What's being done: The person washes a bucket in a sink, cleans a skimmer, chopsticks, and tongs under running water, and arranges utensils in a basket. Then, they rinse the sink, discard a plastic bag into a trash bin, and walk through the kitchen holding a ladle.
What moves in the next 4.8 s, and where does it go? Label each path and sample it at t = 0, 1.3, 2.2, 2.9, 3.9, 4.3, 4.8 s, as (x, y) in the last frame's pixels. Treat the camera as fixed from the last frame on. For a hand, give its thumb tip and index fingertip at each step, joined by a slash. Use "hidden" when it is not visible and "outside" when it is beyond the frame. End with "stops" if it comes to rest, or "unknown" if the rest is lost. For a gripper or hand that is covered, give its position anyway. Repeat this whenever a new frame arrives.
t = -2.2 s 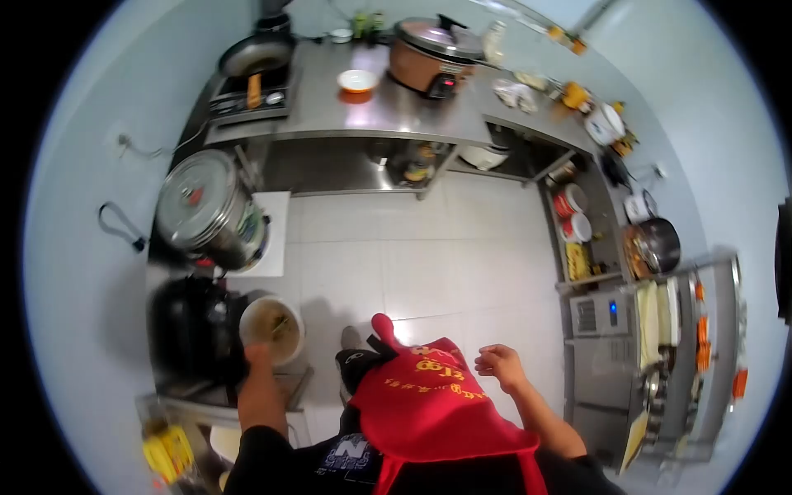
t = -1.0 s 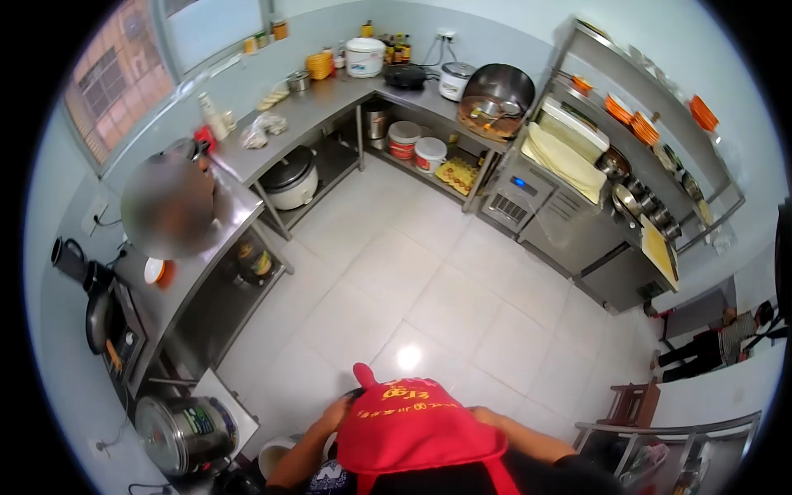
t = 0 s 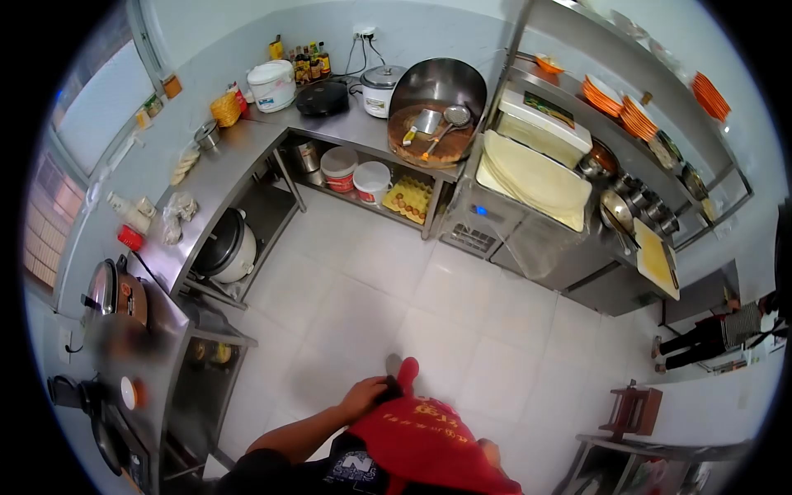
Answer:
white plastic bucket with red label: (371, 182) hidden (366, 232) outside outside (434, 415) (444, 321)
left hand: (384, 400)/(388, 391) (359, 196)/(352, 201) (348, 246)/(352, 240) (383, 462)/(398, 459) outside (344, 380)/(345, 375) (333, 128)/(332, 119)
right hand: (471, 444)/(477, 449) (433, 302)/(434, 310) (327, 305)/(323, 313) outside/(345, 489) outside (444, 449)/(437, 451) (449, 350)/(438, 355)

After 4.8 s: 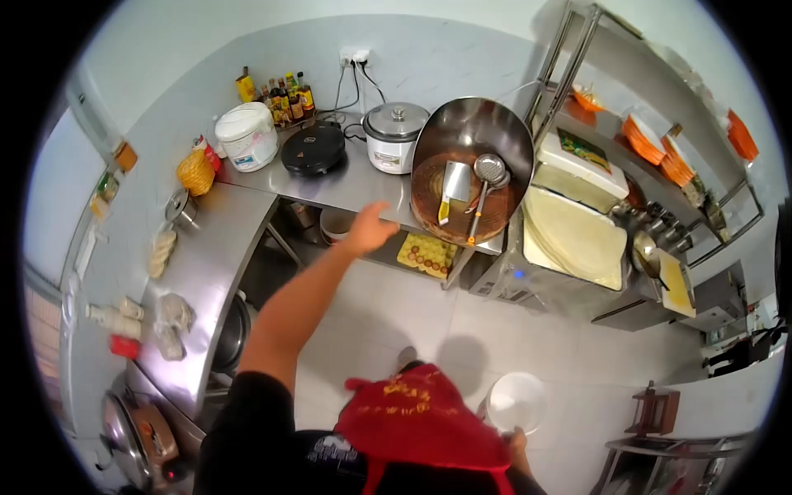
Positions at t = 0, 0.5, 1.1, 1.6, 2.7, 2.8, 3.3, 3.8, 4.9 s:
white plastic bucket with red label: (515, 403) (502, 356) (422, 384) (416, 375) (411, 383) (414, 381) (432, 416) (450, 473) hidden
round metal rice cooker lid: (397, 119) (396, 112) (403, 77) (396, 111) (395, 117) (395, 117) (395, 117) (395, 117) hidden
left hand: (394, 224)/(386, 206) (396, 112)/(392, 98) (396, 67)/(397, 69) (395, 103)/(398, 98) (376, 169)/(376, 169) (381, 164)/(381, 164) (390, 200)/(392, 199) (463, 347)/(463, 346) unknown
right hand: (518, 424)/(509, 429) (496, 384)/(478, 385) (403, 403)/(391, 399) (397, 393)/(384, 390) (393, 403)/(379, 396) (396, 401)/(382, 394) (411, 439)/(400, 430) (428, 485)/(416, 482) unknown

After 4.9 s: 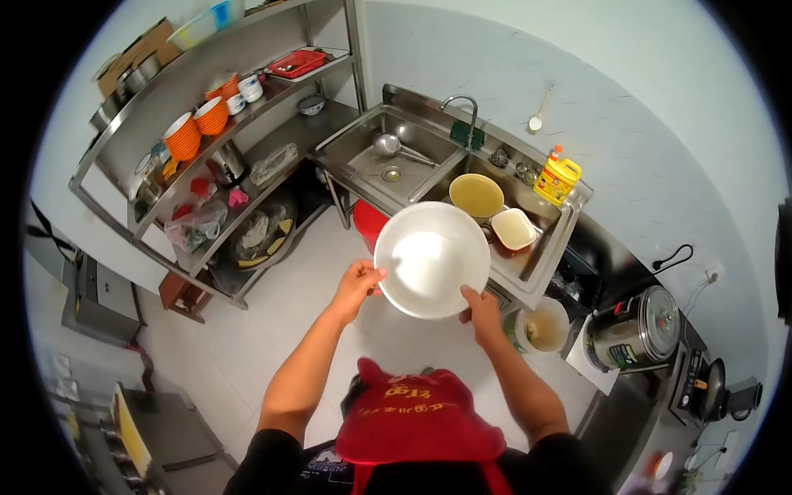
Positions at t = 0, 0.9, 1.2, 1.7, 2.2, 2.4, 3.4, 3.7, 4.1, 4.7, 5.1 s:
white plastic bucket with red label: (432, 260) (410, 131) (412, 142) (416, 145) (416, 150) (417, 151) (422, 153) (418, 152) (421, 156) (416, 136) (415, 142)
chrome faucet lever: (468, 147) (461, 132) (461, 138) (461, 138) (461, 138) (461, 138) (461, 138) (461, 138) (461, 138) (466, 144) (468, 145)
left hand: (384, 270)/(380, 270) (393, 127)/(389, 129) (396, 128)/(393, 132) (401, 125)/(401, 121) (397, 132)/(395, 129) (398, 133)/(396, 130) (400, 140)/(400, 139) (397, 135)/(396, 134) (402, 142)/(398, 141) (403, 131)/(401, 134) (395, 135)/(396, 139)
right hand: (465, 288)/(459, 296) (454, 141)/(461, 143) (435, 141)/(440, 145) (417, 158)/(415, 154) (418, 160)/(419, 162) (423, 156)/(423, 156) (425, 162)/(426, 163) (418, 158)/(419, 158) (404, 165)/(408, 168) (459, 144)/(459, 149) (438, 144)/(439, 149)

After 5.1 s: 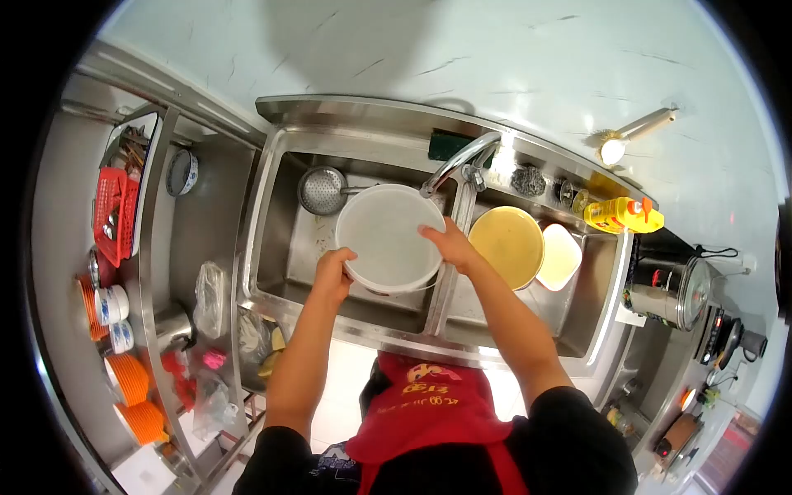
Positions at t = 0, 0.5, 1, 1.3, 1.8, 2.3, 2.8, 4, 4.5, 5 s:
white plastic bucket with red label: (390, 239) (357, 247) (328, 246) (331, 254) (351, 244) (318, 281) (341, 355) outside outside outside
left hand: (349, 253)/(351, 247) (328, 241)/(334, 241) (298, 252)/(306, 250) (299, 233)/(301, 242) (353, 197)/(340, 202) (316, 215)/(302, 225) (330, 241)/(307, 239) (520, 475)/(524, 460) outside outside
right hand: (433, 223)/(434, 224) (417, 232)/(414, 229) (384, 224)/(382, 225) (381, 235)/(374, 249) (376, 259)/(369, 263) (330, 291)/(328, 295) (338, 302)/(334, 309) (547, 478)/(548, 466) outside outside

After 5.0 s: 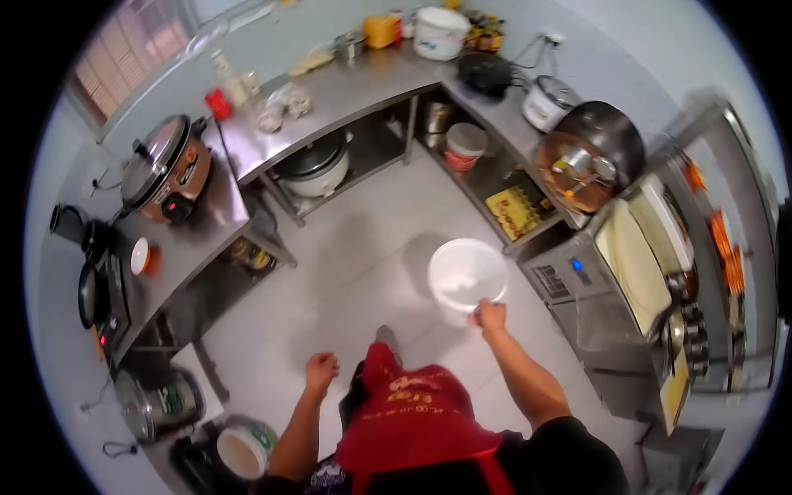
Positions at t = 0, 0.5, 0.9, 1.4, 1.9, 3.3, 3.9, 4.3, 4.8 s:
white plastic bucket with red label: (468, 278) (481, 163) (482, 158) (484, 156) hidden hidden hidden hidden hidden
left hand: (332, 359)/(331, 356) (333, 330)/(333, 333) (377, 299)/(377, 304) (419, 324)/(415, 330) (489, 473)/(491, 470) outside outside outside outside
right hand: (480, 301)/(479, 305) (482, 194)/(481, 197) (484, 180)/(482, 183) (444, 203)/(446, 205) (361, 361)/(369, 357) outside outside outside outside

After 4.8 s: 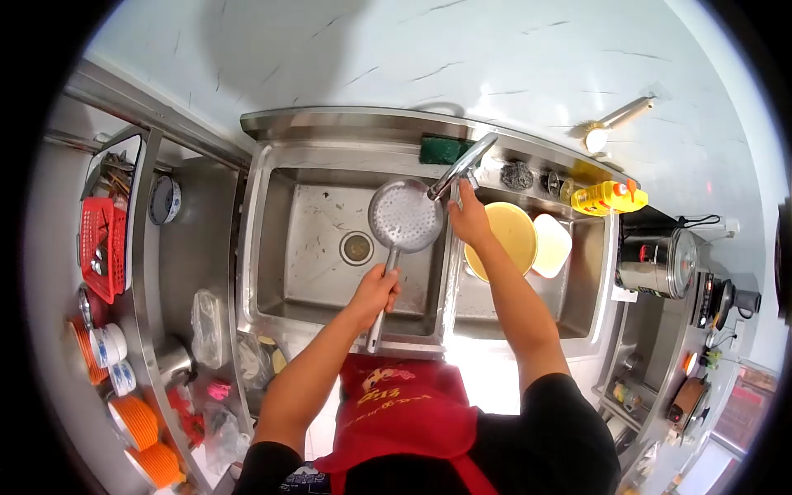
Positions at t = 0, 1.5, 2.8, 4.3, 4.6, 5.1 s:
perforated metal skimmer: (406, 219) (406, 235) (442, 216) (331, 236) (316, 298) (86, 199)
left hand: (395, 273)/(399, 276) (395, 279)/(386, 290) (411, 229)/(405, 242) (291, 303)/(282, 294) (297, 330)/(293, 316) (85, 326)/(84, 316)
right hand: (450, 203)/(461, 181) (383, 218)/(401, 195) (464, 183)/(466, 200) (484, 228)/(479, 234) (475, 253)/(472, 257) (412, 262)/(410, 266)

